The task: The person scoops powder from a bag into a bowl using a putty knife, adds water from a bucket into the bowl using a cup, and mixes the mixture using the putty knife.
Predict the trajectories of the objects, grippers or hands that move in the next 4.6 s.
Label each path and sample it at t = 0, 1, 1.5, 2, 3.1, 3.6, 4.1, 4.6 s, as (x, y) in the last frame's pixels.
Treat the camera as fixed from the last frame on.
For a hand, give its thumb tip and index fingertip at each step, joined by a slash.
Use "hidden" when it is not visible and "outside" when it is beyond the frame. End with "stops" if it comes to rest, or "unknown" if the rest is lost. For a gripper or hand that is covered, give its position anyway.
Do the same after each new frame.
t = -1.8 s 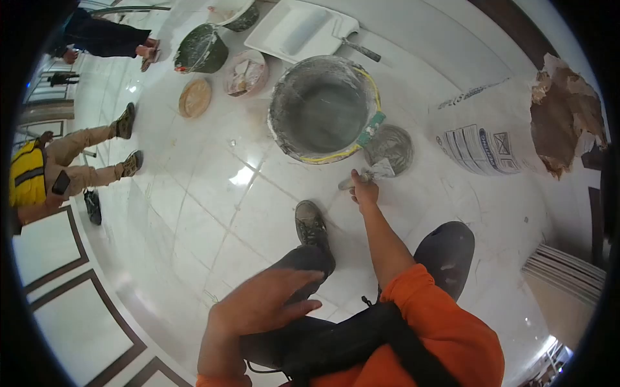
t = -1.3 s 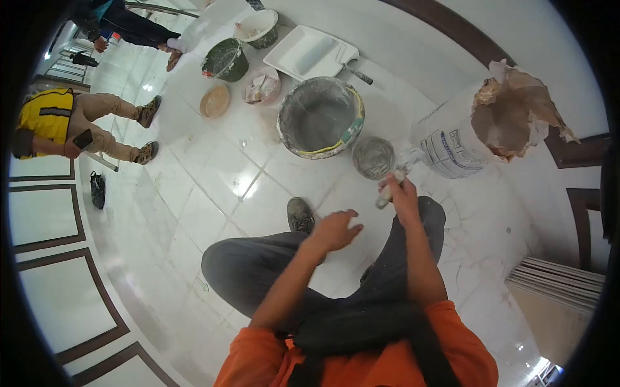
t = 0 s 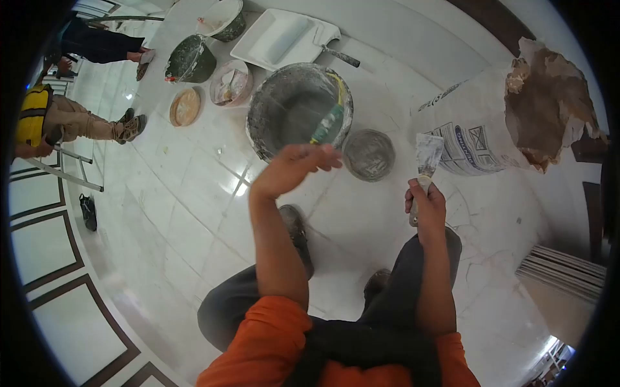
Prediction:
putty knife with pale handle: (424, 176) (431, 186) (436, 195) hidden (453, 226) (445, 222) (438, 218) (437, 218)
small round plaster-coated mixing bowl: (368, 155) (368, 155) (368, 155) (372, 160) (353, 118) (275, 108) (268, 114) (267, 114)
left hand: (329, 149)/(337, 158) (264, 98)/(270, 97) (337, 156)/(328, 158) (349, 169)/(349, 168) (327, 160)/(327, 136) (275, 145)/(271, 127) (270, 150)/(257, 136) (271, 150)/(254, 136)
right hand: (413, 180)/(410, 187) (417, 191)/(413, 197) (420, 202)/(417, 208) unknown

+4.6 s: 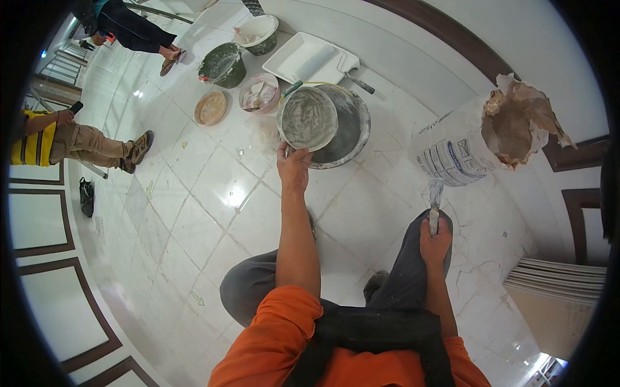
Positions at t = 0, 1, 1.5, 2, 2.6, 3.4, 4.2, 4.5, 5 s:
putty knife with pale handle: (434, 207) (491, 200) (510, 137) hidden hidden (508, 142) (528, 137) (500, 131) (446, 143)
small round plaster-coated mixing bowl: (307, 119) (328, 113) (389, 114) (395, 114) (416, 120) (448, 123) (452, 121) (445, 121) (418, 122)
left hand: (304, 149)/(288, 137) (315, 143)/(310, 133) (353, 143)/(351, 129) (362, 145)/(360, 133) (377, 142)/(375, 130) (395, 133)/(391, 122) (402, 130)/(394, 120) (398, 127)/(392, 120) (375, 128)/(378, 124)
right hand: (426, 220)/(431, 221) (484, 213)/(486, 206) (529, 142)/(527, 135) (499, 131)/(496, 126) (486, 151)/(481, 134) (519, 157)/(520, 144) (538, 155)/(538, 142) (517, 151)/(514, 138) (458, 162)/(461, 147)

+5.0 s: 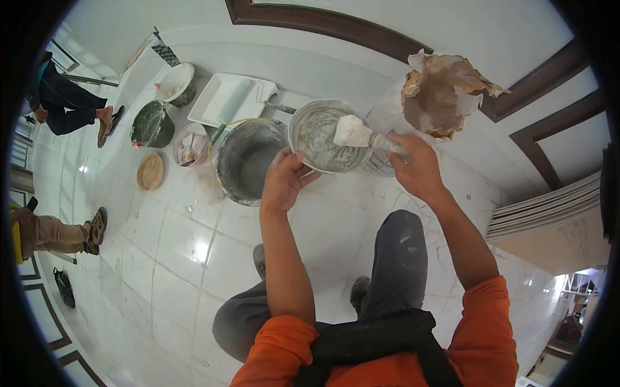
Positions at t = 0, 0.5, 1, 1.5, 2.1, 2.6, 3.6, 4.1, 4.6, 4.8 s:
putty knife with pale handle: (374, 140) (370, 141) (365, 139) (359, 162) (411, 106) (417, 113) (424, 123) (439, 117) (422, 120) (416, 121)
small round plaster-coated mixing bowl: (329, 136) (325, 138) (323, 137) (328, 139) (331, 139) (329, 139) (334, 135) (339, 129) (338, 136) (334, 132)
left hand: (300, 151)/(303, 145) (293, 152)/(301, 146) (293, 155)/(298, 146) (302, 162)/(300, 147) (305, 161)/(303, 148) (303, 162)/(301, 148) (305, 157)/(306, 144) stops
right hand: (391, 155)/(390, 139) (385, 157)/(385, 141) (388, 156)/(386, 140) (388, 169)/(378, 157) (450, 136)/(449, 117) (424, 102)/(424, 98) (431, 132)/(425, 121) (457, 129)/(455, 118) (415, 121)/(412, 116) (416, 126)/(410, 118)

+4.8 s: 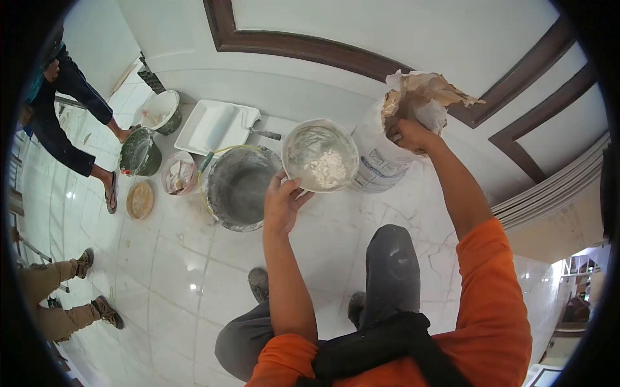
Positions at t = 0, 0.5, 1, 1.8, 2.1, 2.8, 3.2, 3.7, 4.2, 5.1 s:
putty knife with pale handle: (396, 137) (411, 129) (434, 122) (364, 162) (367, 169) (352, 188) (396, 170) (400, 149) (402, 135) (427, 124)
small round plaster-coated mixing bowl: (320, 156) (325, 153) (333, 152) (327, 163) (326, 165) (327, 171) (327, 173) (324, 172) (321, 169) (326, 164)
left hand: (297, 179)/(293, 168) (303, 175)/(298, 164) (306, 171)/(307, 163) (299, 178)/(302, 172) (300, 184)/(300, 172) (302, 191)/(301, 177) (303, 194)/(300, 180) (300, 194)/(298, 179) (298, 190)/(295, 178) (302, 185)/(301, 173)
right hand: (396, 142)/(390, 135) (427, 137)/(422, 127) (451, 133)/(448, 127) (376, 178)/(377, 162) (379, 179)/(380, 166) (377, 197)/(372, 188) (409, 180)/(405, 164) (405, 129)/(404, 127) (408, 144)/(401, 135) (445, 132)/(442, 123)

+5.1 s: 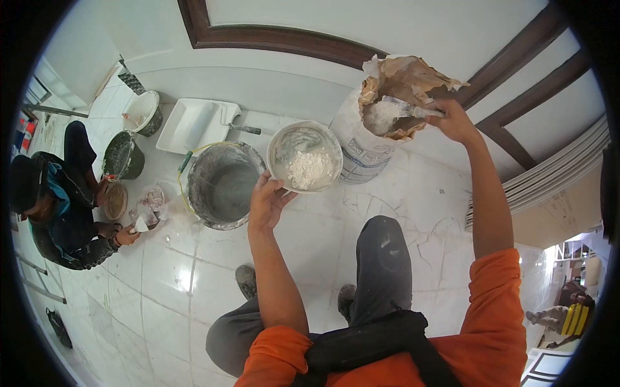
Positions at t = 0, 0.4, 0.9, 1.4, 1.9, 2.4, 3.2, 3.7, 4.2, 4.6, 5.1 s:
putty knife with pale handle: (409, 110) (399, 111) (378, 127) (397, 114) (405, 112) (339, 167) (330, 206) (320, 223) (316, 230) stops
small round plaster-coated mixing bowl: (304, 157) (304, 157) (300, 159) (303, 156) (304, 156) (301, 168) (303, 212) (297, 221) stops
left hand: (279, 180)/(280, 167) (279, 180)/(278, 168) (276, 183)/(275, 170) (279, 179)/(279, 166) (280, 179)/(279, 167) (279, 189)/(279, 177) (294, 231)/(289, 222) (289, 239)/(278, 229) (280, 223)/(274, 224) (282, 232)/(275, 224) (281, 238)/(273, 227)
right hand: (428, 118)/(425, 109) (419, 113)/(416, 104) (380, 134)/(372, 126) (415, 119)/(409, 113) (425, 122)/(419, 111) (356, 178)/(353, 164) (345, 217)/(348, 208) (321, 228)/(324, 224) (318, 232)/(319, 228) (316, 235)/(317, 230) (319, 238)/(319, 233)

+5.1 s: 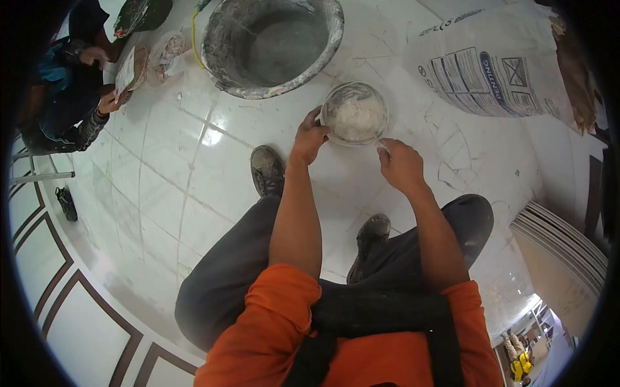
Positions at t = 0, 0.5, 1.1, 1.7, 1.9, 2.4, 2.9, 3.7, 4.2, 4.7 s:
putty knife with pale handle: (378, 144) (376, 146) (376, 144) (374, 139) (376, 139) (378, 139) (383, 141) (389, 137) (385, 134) (377, 127)
right hand: (381, 151)/(383, 143) (380, 154)/(382, 147) (380, 150)/(381, 143) (379, 148)/(379, 140) (379, 150)/(379, 144) (381, 150)/(381, 142) (386, 148)/(387, 141) (391, 144)/(393, 138) (386, 141)/(388, 133) (380, 137)/(378, 123)

